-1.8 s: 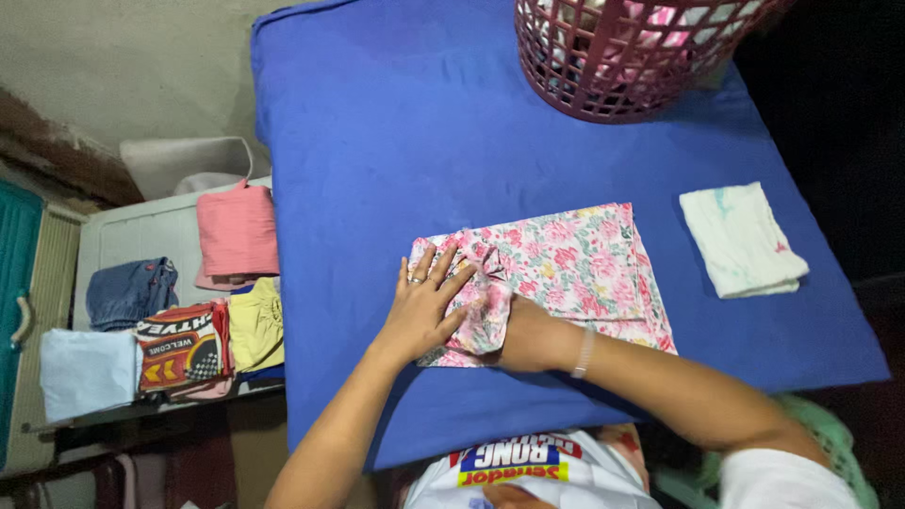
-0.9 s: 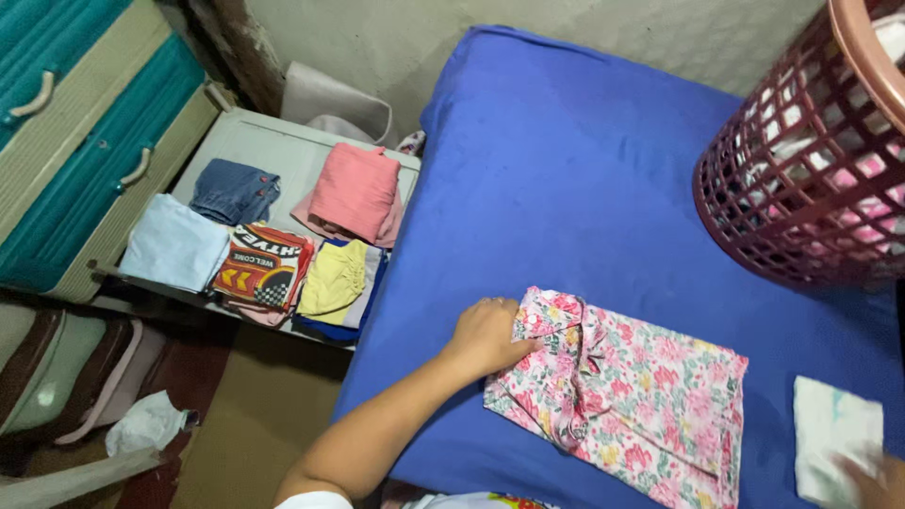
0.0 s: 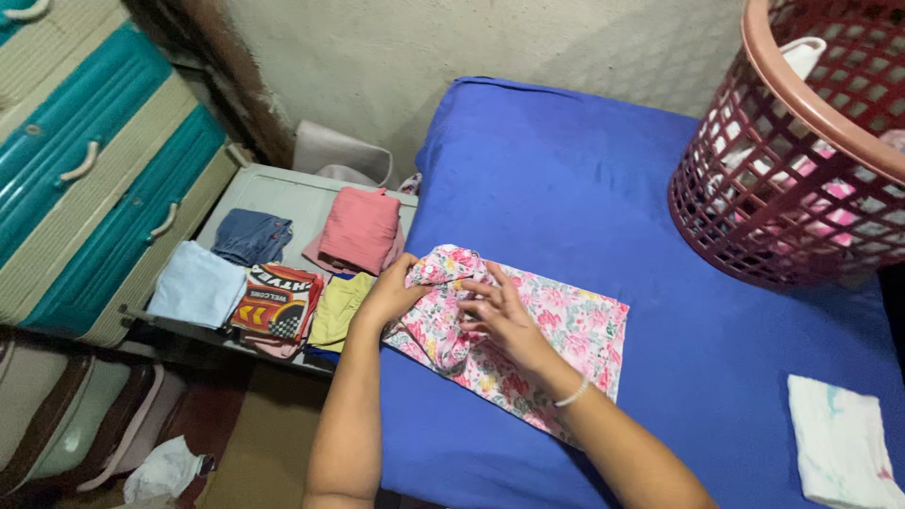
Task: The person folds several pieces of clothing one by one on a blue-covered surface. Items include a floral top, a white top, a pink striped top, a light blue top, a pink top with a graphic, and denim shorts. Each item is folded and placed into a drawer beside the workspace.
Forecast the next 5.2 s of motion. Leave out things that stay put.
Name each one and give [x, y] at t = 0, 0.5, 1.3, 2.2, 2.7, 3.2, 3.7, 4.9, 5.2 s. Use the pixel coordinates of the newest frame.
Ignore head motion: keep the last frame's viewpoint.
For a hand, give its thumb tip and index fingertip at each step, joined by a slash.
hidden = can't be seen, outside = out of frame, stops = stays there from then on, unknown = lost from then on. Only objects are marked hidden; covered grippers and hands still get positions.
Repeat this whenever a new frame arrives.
pink floral top: [516, 339] [538, 349] [551, 359] [536, 357] [582, 371] [594, 372] [592, 395] [349, 225] [363, 232]
left hand: [430, 290]/[421, 269] [475, 320]/[491, 292] [512, 312]/[527, 281] [498, 334]/[484, 318] [557, 369]/[569, 357] [580, 434]/[600, 388] [586, 393]/[600, 354] [338, 218]/[336, 202] [356, 222]/[343, 209]
right hand: [481, 304]/[491, 263] [513, 291]/[485, 290] [515, 328]/[538, 291] [534, 334]/[548, 306] [589, 348]/[605, 323] [610, 366]/[661, 330] [609, 381]/[633, 343] [562, 365]/[558, 355] [571, 374]/[564, 367]

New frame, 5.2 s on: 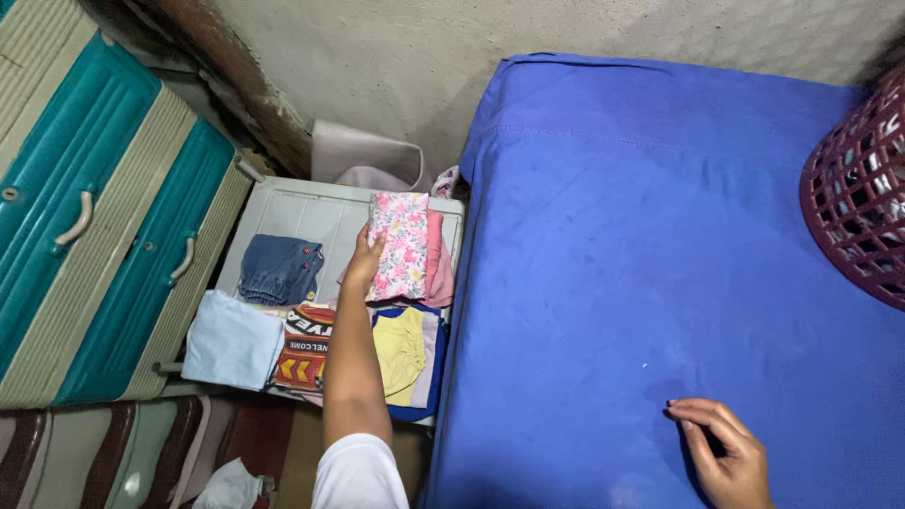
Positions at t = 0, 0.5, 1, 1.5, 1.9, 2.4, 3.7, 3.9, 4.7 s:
pink floral top: [399, 246] [411, 249] [414, 244] [412, 245] [412, 252] [461, 320] stops
left hand: [390, 235]/[372, 219] [394, 241]/[383, 216] [448, 256]/[434, 221] [447, 257]/[425, 226] [432, 262]/[422, 235] [680, 352]/[686, 302] [727, 380]/[735, 336] [784, 372]/[758, 298] [679, 296]/[737, 260]
right hand: [686, 421]/[676, 412] [685, 420]/[675, 412] [691, 418]/[680, 411] [685, 404]/[674, 396] [674, 406]/[665, 398] [686, 425]/[675, 412] unknown

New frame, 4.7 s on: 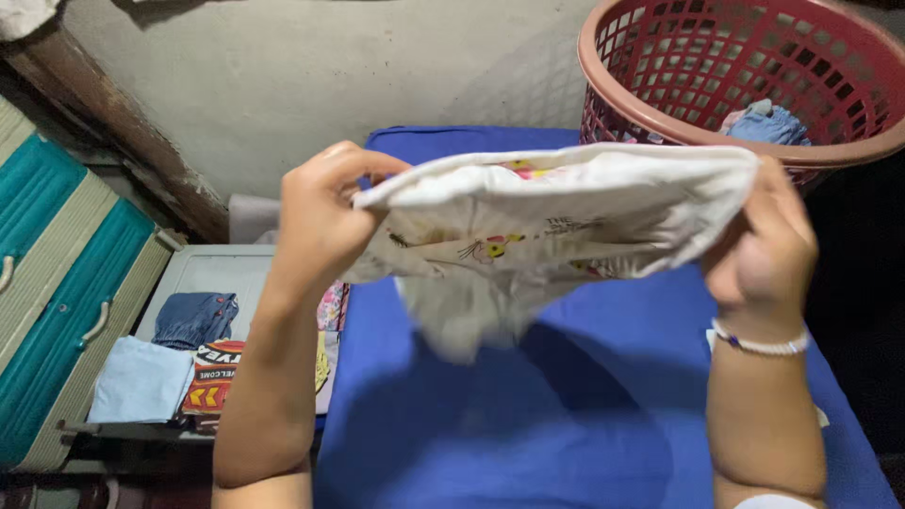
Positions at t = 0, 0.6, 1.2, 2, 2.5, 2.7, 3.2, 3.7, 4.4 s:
white ribbed top with cartoon print: [537, 226] [497, 357] [517, 358] [546, 338] [500, 243] [498, 146] [484, 343] [475, 309] [477, 304]
left hand: [380, 207]/[396, 181] [449, 309]/[446, 307] [502, 233]/[500, 228] [421, 365]/[422, 262] [410, 125]/[407, 113] [366, 173]/[381, 165] [429, 475]/[443, 456] [416, 342]/[427, 331] [415, 346]/[406, 315]
right hand: [749, 183]/[724, 168] [578, 318]/[565, 323] [522, 224]/[519, 228] [674, 321]/[696, 310] [643, 168]/[633, 112] [641, 173]/[641, 152] [592, 435]/[579, 418] [561, 315]/[553, 305] [553, 323]/[566, 300]

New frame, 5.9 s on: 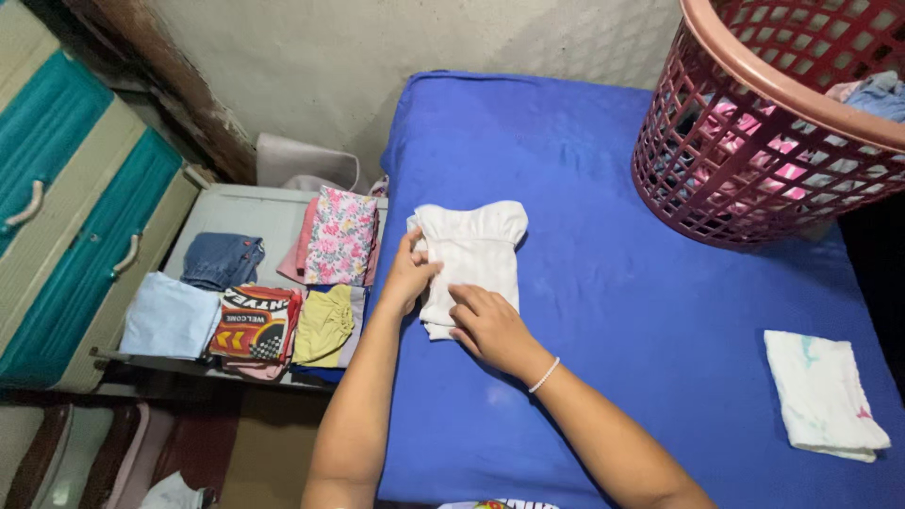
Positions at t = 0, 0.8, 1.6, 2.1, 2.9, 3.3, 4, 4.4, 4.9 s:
white ribbed top with cartoon print: [471, 266] [471, 287] [469, 265] [469, 253] [468, 260] [468, 268] [278, 325] [267, 322] [272, 312]
left hand: [441, 266]/[422, 230] [465, 306]/[471, 264] [437, 305]/[445, 285] [441, 247]/[433, 251] [464, 269]/[452, 235] [454, 275]/[432, 242] [281, 330]/[279, 293] [256, 322]/[258, 289] [261, 302]/[264, 282]
right hand: [452, 334]/[453, 313] [492, 302]/[483, 268] [516, 277]/[507, 275] [504, 243]/[520, 219] [464, 265]/[467, 229] [489, 253]/[490, 236] [430, 335]/[422, 321] [422, 341]/[413, 335] [423, 342]/[414, 340]

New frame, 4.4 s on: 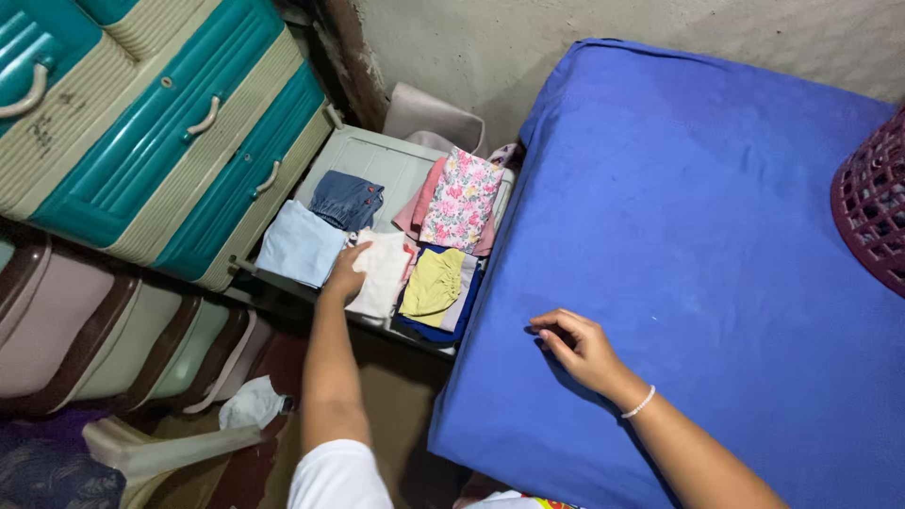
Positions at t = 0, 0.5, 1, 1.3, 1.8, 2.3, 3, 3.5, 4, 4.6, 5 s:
pink striped ruffled top: outside outside outside outside outside outside outside outside [860, 203] [678, 328] [679, 332]
maroon plastic laundry basket: [873, 205] [873, 205] [873, 205] [873, 205] [873, 205] outside outside outside outside stops
left hand: [364, 270]/[371, 239] [372, 251]/[378, 233] [404, 277]/[395, 239] [402, 276]/[391, 239] [444, 267]/[436, 233] [768, 309]/[826, 255] outside outside [678, 59]/[666, 53] [512, 338]/[510, 310] [555, 325]/[532, 294]
right hand: [541, 332]/[531, 324] [542, 334]/[532, 329] [539, 336]/[530, 333] [537, 335]/[527, 326] outside outside outside unknown

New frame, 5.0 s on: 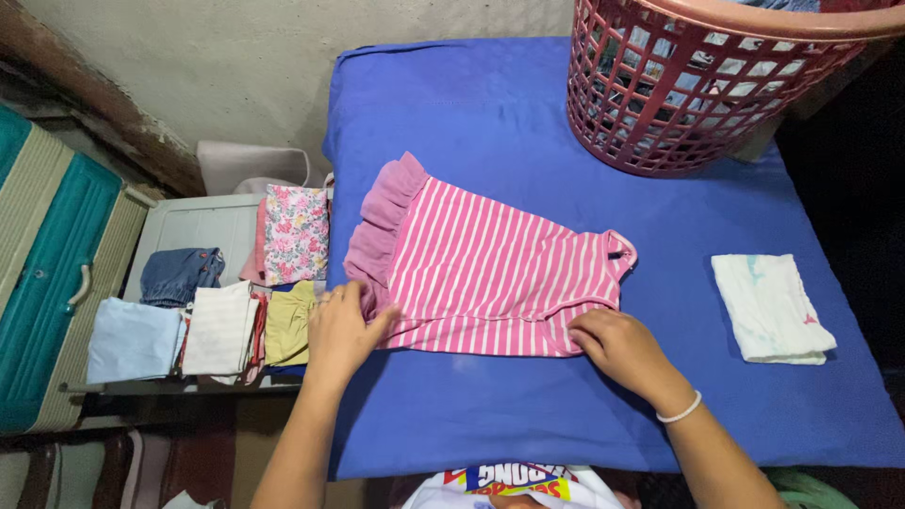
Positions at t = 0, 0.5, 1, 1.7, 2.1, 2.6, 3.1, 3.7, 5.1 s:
pink striped ruffled top: [481, 271] [483, 285] [486, 286] [485, 281] [483, 278] [415, 391] [384, 188] [490, 316] [493, 328]
left hand: [390, 310]/[362, 291] [348, 318]/[334, 318] [387, 331]/[376, 330] [355, 314]/[362, 313] [387, 347]/[386, 315] [187, 375]/[198, 330] [175, 166]/[167, 150] [373, 453]/[364, 443] [388, 275]/[360, 273]
right hand: [575, 335]/[576, 327] [611, 346]/[612, 329] [608, 352]/[616, 318] [607, 349]/[616, 308] [648, 335]/[637, 312] [787, 403]/[805, 388] [757, 186]/[753, 149] [686, 355]/[671, 349] [632, 254]/[634, 242]

